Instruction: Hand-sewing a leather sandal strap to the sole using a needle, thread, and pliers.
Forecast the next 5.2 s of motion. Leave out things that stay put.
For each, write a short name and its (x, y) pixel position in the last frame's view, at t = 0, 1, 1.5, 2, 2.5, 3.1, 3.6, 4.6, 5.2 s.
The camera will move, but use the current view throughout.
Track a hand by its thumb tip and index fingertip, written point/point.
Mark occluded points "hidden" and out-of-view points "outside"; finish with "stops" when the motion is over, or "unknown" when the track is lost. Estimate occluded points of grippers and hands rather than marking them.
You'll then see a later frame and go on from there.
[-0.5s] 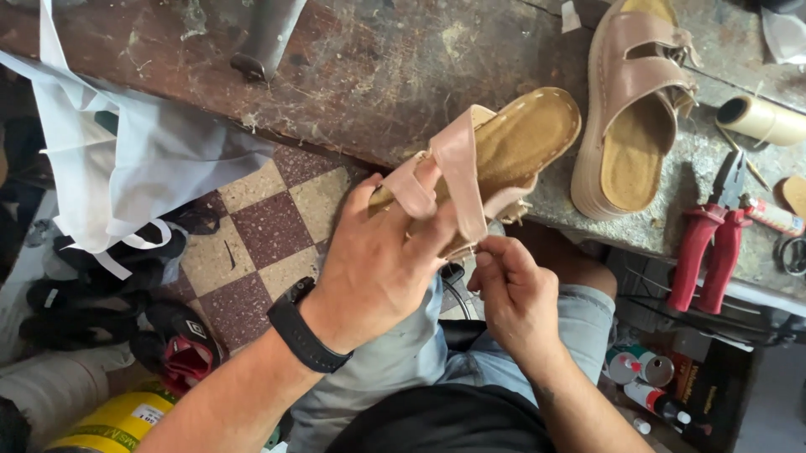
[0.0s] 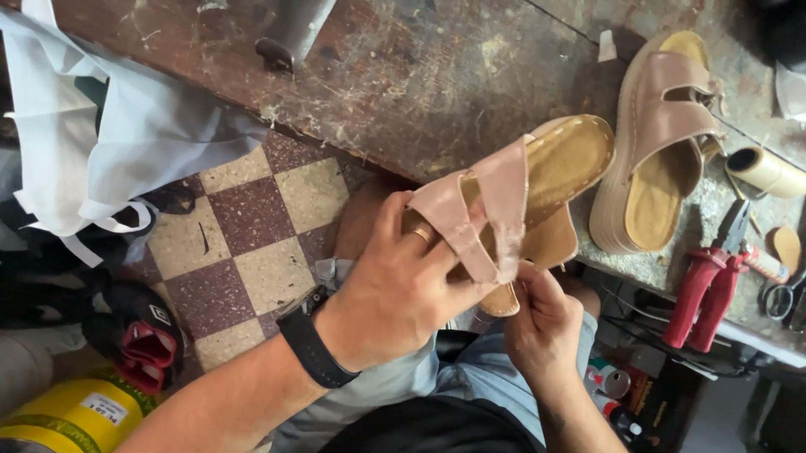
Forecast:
pink leather sandal: (506, 201) (500, 203) (499, 200) (504, 190) (504, 189) (515, 183) (517, 196) (504, 192) (497, 195)
left hand: (478, 269)/(496, 268) (479, 271)/(503, 267) (473, 268)/(501, 271) (460, 278)/(508, 223) (474, 270)/(489, 248) (475, 218)/(501, 140) (514, 269)/(503, 129) (480, 268)/(489, 253) (476, 266)/(482, 258)
right hand: (512, 280)/(504, 270) (488, 271)/(488, 265) (485, 269)/(490, 274) (505, 278)/(500, 289) (506, 274)/(494, 267) (534, 314)/(545, 253) (555, 298)/(556, 259) (501, 277)/(491, 268) (505, 267)/(491, 275)

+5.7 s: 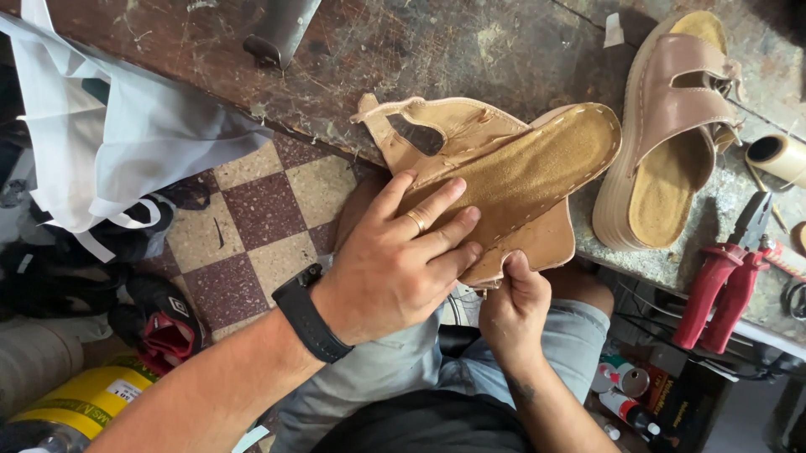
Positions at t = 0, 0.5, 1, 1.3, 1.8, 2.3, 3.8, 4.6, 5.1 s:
pink leather sandal: (499, 189) (504, 188) (500, 187) (500, 187) (494, 181) (501, 188) outside outside outside
needle with thread: hidden hidden hidden (479, 235) hidden hidden hidden (608, 394) outside
left hand: (471, 262)/(475, 252) (469, 258)/(476, 252) (475, 264)/(479, 255) (475, 264)/(480, 253) (459, 281)/(457, 242) (455, 252)/(461, 229) outside outside outside
right hand: (493, 261)/(485, 269) (497, 264)/(489, 274) (511, 268)/(504, 269) (511, 257)/(501, 272) (506, 264)/(508, 261) (498, 258)/(498, 254) outside (733, 397)/(751, 432) unknown

